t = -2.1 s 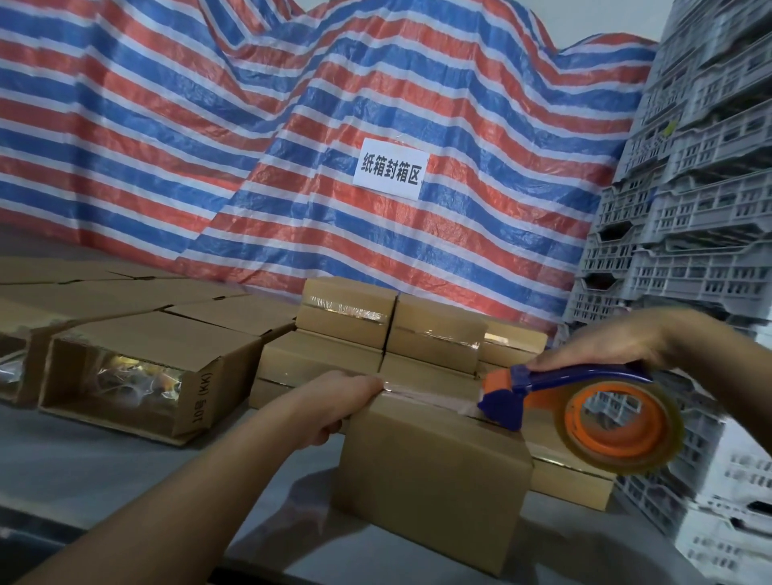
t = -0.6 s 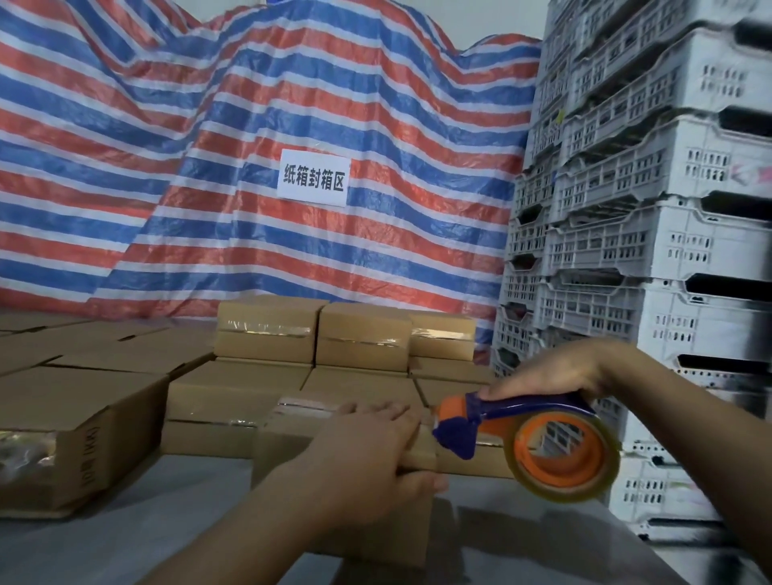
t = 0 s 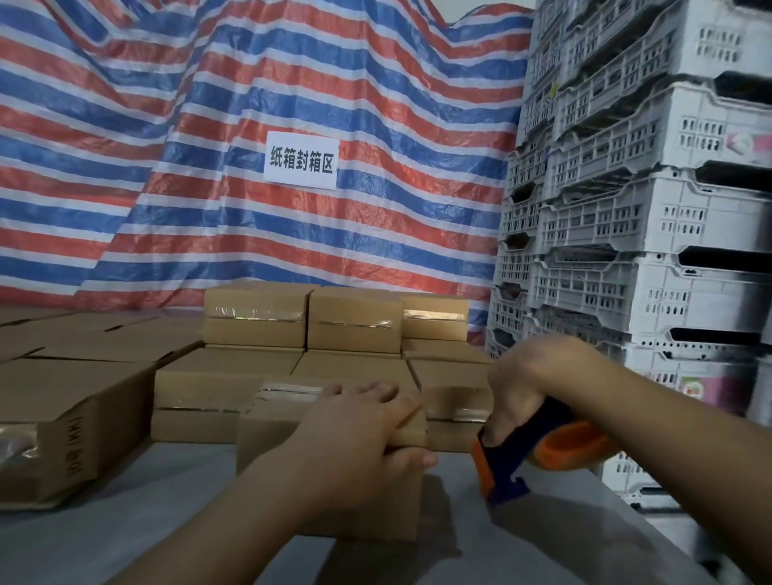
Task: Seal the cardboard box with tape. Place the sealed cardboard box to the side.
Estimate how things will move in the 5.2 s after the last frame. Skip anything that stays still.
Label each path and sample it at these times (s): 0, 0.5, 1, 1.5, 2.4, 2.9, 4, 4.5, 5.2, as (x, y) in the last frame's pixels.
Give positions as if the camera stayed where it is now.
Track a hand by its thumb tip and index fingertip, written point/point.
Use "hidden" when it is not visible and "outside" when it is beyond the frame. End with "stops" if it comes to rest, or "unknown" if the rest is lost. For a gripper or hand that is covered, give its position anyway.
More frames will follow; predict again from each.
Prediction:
brown cardboard box: (328, 461) (328, 461) (330, 461) (332, 464) (348, 434) (482, 277) (446, 325) (445, 322) (437, 324)
orange and blue tape dispenser: (539, 449) (500, 478) (514, 474) stops
left hand: (432, 451)/(427, 384) (432, 449)/(425, 385) (435, 452)/(411, 370) (437, 430)/(407, 326) (284, 400)/(280, 382) (468, 317)/(421, 228) (437, 311)/(421, 300) (434, 305)/(418, 292) (288, 222)/(248, 266)
right hand: (481, 438)/(519, 412) (473, 468)/(512, 474) (434, 299)/(412, 308) (418, 384)/(382, 409) (367, 462)/(426, 374) (515, 258)/(525, 280) (480, 297)/(477, 318) (483, 297)/(489, 312) (404, 225)/(415, 247)

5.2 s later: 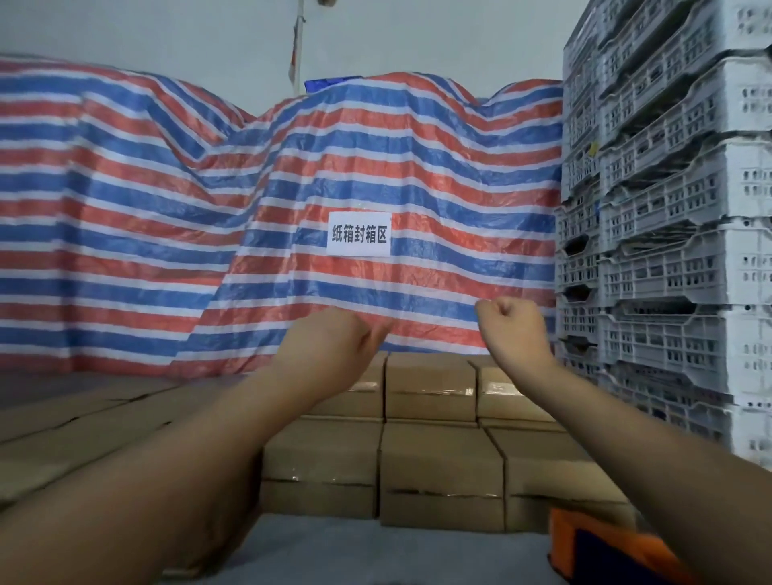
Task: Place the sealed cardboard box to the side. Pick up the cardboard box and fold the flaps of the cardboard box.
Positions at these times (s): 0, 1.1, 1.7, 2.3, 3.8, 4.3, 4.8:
brown cardboard box with bagged goods: (193, 531) (193, 531) (186, 498) (177, 496) (429, 495) stops
left hand: (389, 317)/(357, 355) (78, 442)/(46, 488) (73, 517)/(122, 442) (87, 462)/(104, 433) (363, 415)/(383, 410) unknown
right hand: (483, 308)/(498, 330) (188, 416)/(215, 407) (190, 501)/(202, 455) (198, 454)/(198, 475) (469, 426)/(464, 430) unknown

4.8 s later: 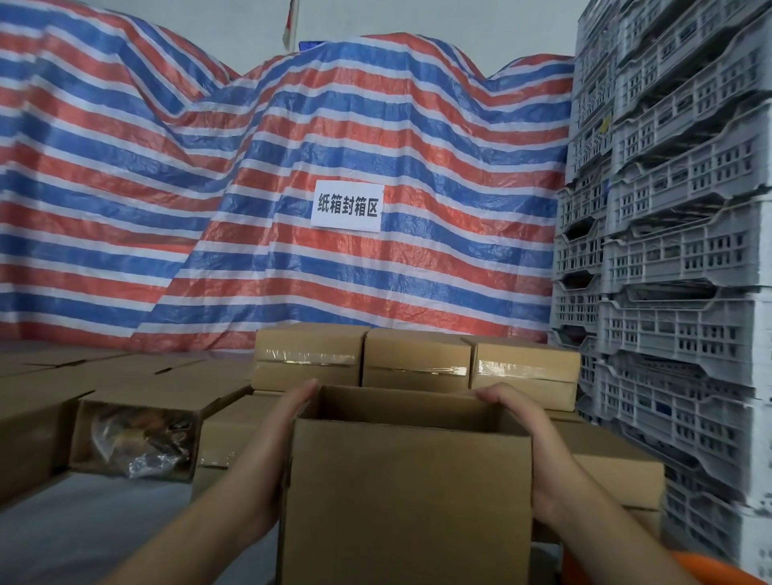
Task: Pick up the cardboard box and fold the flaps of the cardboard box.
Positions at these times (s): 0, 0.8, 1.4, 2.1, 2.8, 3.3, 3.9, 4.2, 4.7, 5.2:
brown cardboard box with bagged goods: (410, 495) (411, 499) (410, 500) (410, 499) (407, 504) (406, 504) (404, 511) stops
left hand: (323, 399)/(352, 407) (323, 397)/(356, 392) (325, 401)/(354, 401) (338, 423)/(352, 409) (339, 424)/(355, 404) (327, 424)/(353, 421) (343, 436)/(347, 438) (343, 435)/(341, 405) (341, 434)/(340, 441) (341, 438)/(341, 444)
right hand: (482, 389)/(458, 417) (477, 397)/(449, 403) (479, 427)/(439, 403) (470, 410)/(443, 403) (452, 434)/(446, 439) (450, 432)/(441, 444) (467, 391)/(447, 430) (455, 444)/(452, 359) (454, 446)/(446, 379) (450, 442)/(447, 442)

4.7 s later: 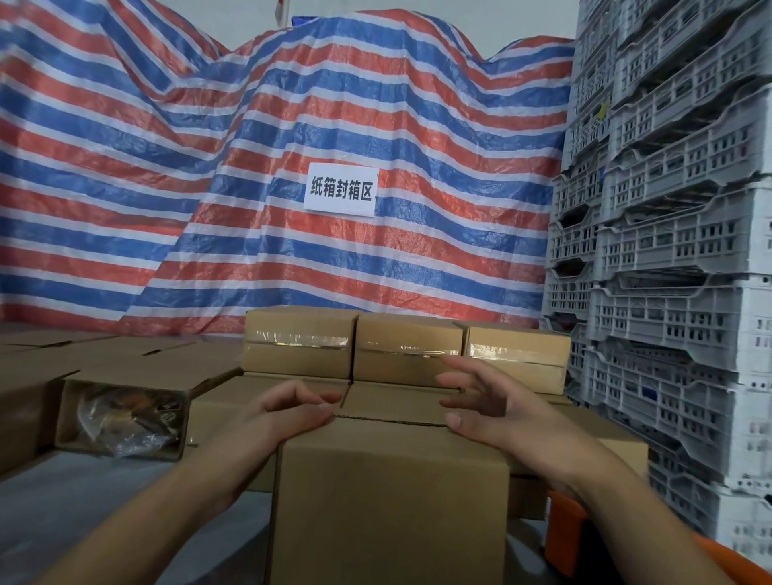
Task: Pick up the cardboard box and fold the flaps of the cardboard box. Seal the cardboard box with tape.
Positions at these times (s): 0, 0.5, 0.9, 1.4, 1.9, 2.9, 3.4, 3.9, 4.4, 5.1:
orange and blue tape dispenser: (581, 539) (581, 539) (581, 539) (581, 539) (638, 574) (468, 374) (457, 374) (449, 377) (459, 386) (436, 402)
brown cardboard box with bagged goods: (392, 489) (391, 487) (399, 496) (400, 522) (409, 569) (387, 576) stops
left hand: (330, 413)/(329, 420) (331, 417)/(330, 423) (448, 464)/(429, 383) (439, 475)/(428, 409) (453, 496)/(434, 417) (327, 314)/(400, 391) (348, 331)/(364, 341) (330, 361)/(346, 364) (277, 386)/(292, 394) (287, 461)/(294, 477)
right hand: (443, 425)/(437, 360) (440, 421)/(437, 421) (440, 420)/(439, 425) (480, 387)/(482, 407) (607, 562)/outside (450, 300)/(435, 343) (437, 307)/(436, 339) (422, 313)/(426, 347) (419, 328)/(430, 360) (370, 342)/(396, 374)

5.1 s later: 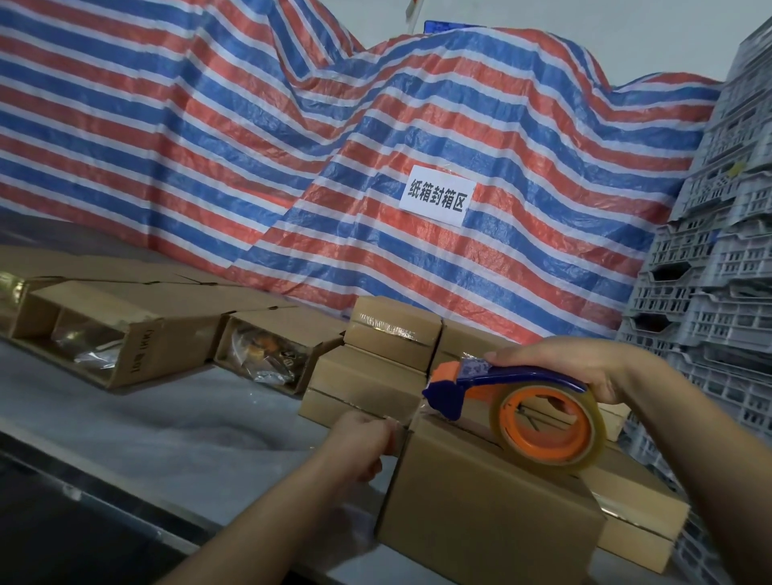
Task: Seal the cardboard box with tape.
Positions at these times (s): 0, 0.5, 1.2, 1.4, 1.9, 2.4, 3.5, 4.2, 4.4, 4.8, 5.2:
orange and blue tape dispenser: (521, 413) (523, 412) (584, 426) (597, 441) (613, 443) (711, 495) (769, 558) outside outside outside outside
brown cardboard box with bagged goods: (486, 509) (486, 509) (488, 516) (495, 515) (494, 523) (500, 518) (484, 513) (476, 508) stops
left hand: (393, 421)/(396, 434) (391, 413)/(394, 435) (457, 439)/(438, 392) (463, 442)/(443, 392) (492, 465)/(475, 408) (524, 478)/(469, 446) (619, 542)/(594, 453) (607, 536)/(584, 462) (609, 534)/(591, 461) (609, 536)/(590, 466) (617, 540)/(589, 461)
right hand: (487, 357)/(489, 383) (486, 362)/(482, 381) (531, 378)/(543, 411) (536, 393)/(535, 413) (547, 390)/(546, 416) (617, 430)/(624, 460) (660, 473)/(663, 512) (638, 549)/(689, 549) (626, 549)/(681, 572) (645, 530)/outside (608, 373)/(563, 372)

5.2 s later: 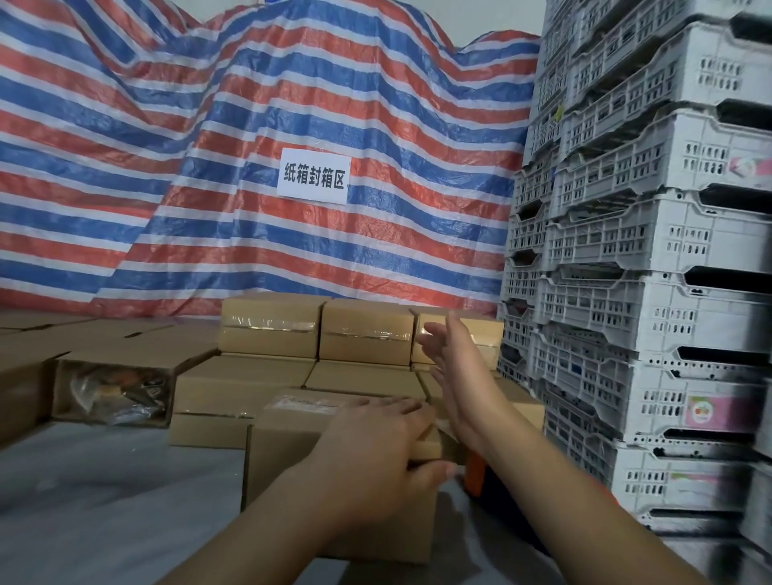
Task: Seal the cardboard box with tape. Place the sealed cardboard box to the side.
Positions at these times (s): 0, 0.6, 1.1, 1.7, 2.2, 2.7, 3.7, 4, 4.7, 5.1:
brown cardboard box with bagged goods: (341, 478) (347, 486) (346, 476) (321, 466) (262, 319) (256, 338) stops
left hand: (462, 462)/(444, 399) (393, 388)/(382, 322) (287, 408)/(274, 376) (255, 428)/(250, 410) (200, 290)/(203, 285) (209, 293)/(214, 315) (103, 427)/(80, 466) (79, 417)/(60, 456) outside outside
right hand: (444, 314)/(416, 324) (431, 361)/(396, 356) (438, 383)/(409, 378) (357, 489)/(393, 395) (319, 284)/(321, 313) (313, 290)/(306, 332) (246, 442)/(264, 472) (247, 452)/(250, 481) outside outside

